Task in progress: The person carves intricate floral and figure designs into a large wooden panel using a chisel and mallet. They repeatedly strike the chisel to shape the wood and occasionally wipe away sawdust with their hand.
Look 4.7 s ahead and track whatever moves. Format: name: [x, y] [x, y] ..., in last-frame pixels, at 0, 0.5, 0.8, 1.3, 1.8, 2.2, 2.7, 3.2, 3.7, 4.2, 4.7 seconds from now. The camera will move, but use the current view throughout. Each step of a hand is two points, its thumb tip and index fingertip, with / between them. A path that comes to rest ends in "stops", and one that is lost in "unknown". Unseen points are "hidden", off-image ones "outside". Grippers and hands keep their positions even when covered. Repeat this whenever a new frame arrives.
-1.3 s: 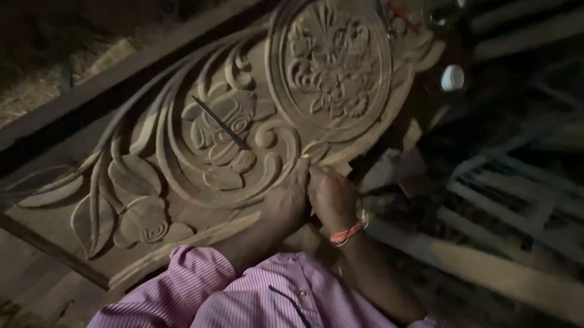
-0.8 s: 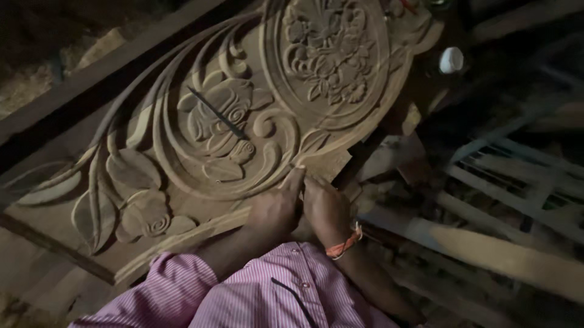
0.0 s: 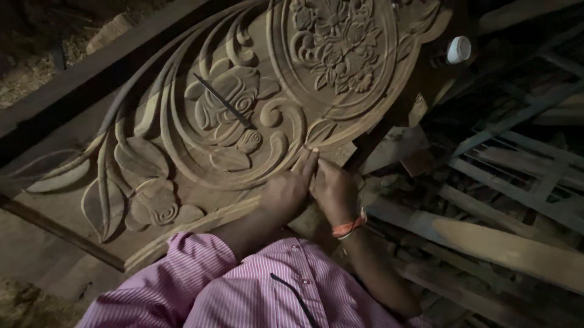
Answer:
small metal carving blade: [314, 152] [314, 138] [316, 143] [302, 164] [305, 157] [292, 141] [291, 137] [294, 146] [293, 155] [291, 159] [288, 158]
left hand: [301, 184]/[310, 148] [303, 174]/[310, 137] [305, 182]/[309, 140] [288, 210]/[294, 169] [251, 231]/[248, 202] [302, 177]/[300, 153] [306, 185]/[297, 149] [298, 190]/[294, 155] [288, 196]/[289, 162] [283, 192]/[285, 170] [281, 184]/[283, 168]
right hand: [319, 163]/[315, 162] [321, 160]/[316, 155] [317, 163]/[314, 158] [309, 173]/[310, 163] [308, 169]/[309, 157] [298, 147]/[299, 140] [299, 146]/[304, 148] [299, 148]/[300, 147] [297, 154]/[297, 155] [299, 156]/[297, 155] [291, 157]/[290, 157]

